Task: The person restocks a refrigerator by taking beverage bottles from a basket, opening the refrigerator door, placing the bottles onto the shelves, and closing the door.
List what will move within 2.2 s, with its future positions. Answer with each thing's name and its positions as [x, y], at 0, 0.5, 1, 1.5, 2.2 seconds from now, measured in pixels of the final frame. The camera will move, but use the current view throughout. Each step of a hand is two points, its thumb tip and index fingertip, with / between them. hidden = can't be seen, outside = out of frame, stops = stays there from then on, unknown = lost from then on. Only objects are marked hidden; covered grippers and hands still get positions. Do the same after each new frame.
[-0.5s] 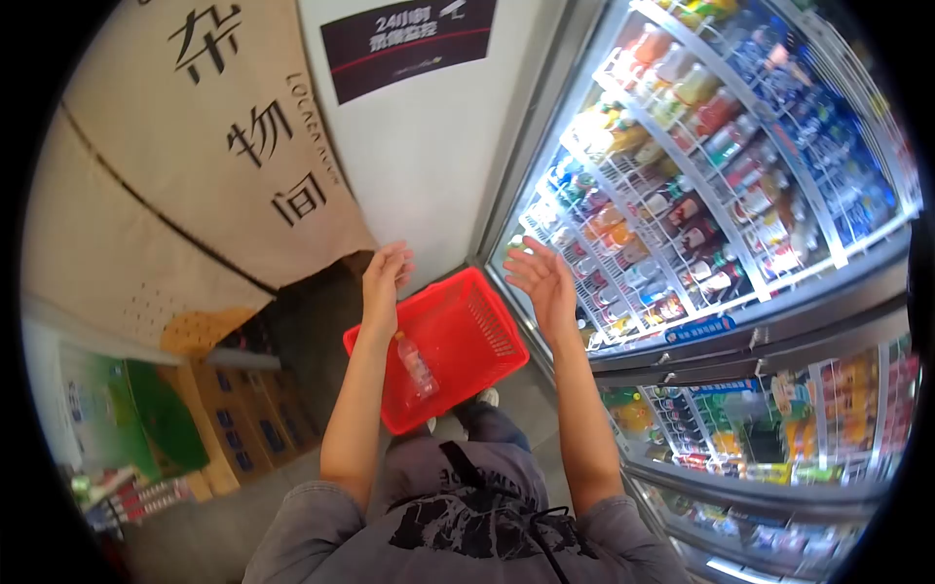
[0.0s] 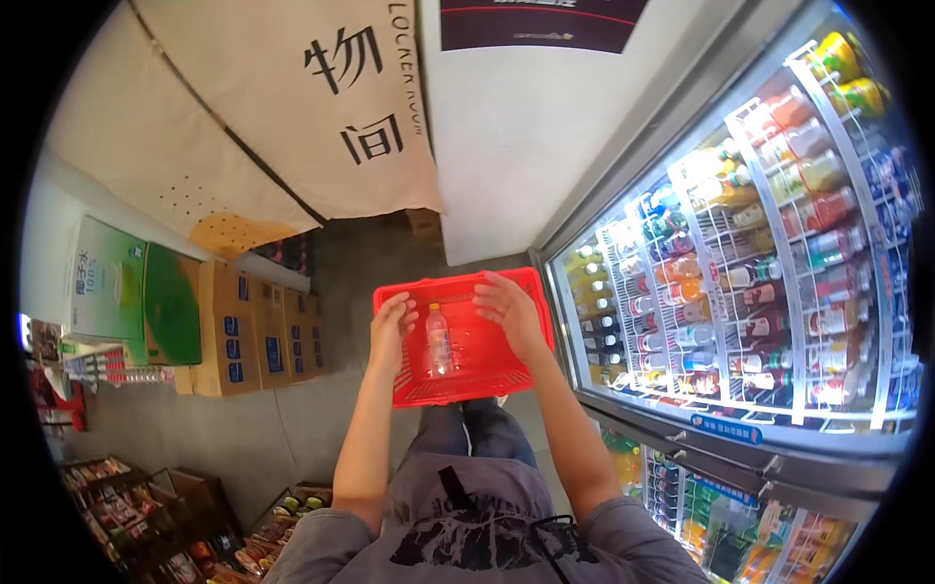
clear soda water bottle with yellow cap: [438, 340] [438, 340] [436, 340] [447, 337] [645, 452]
left hand: [401, 306]/[406, 296] [430, 344]/[426, 335] [435, 340]/[431, 333] [440, 339]/[446, 335] [631, 465]/[647, 436]
right hand: [511, 282]/[488, 276] [468, 320]/[460, 318] [444, 343]/[445, 343] [457, 341]/[459, 335] [640, 470]/[658, 446]

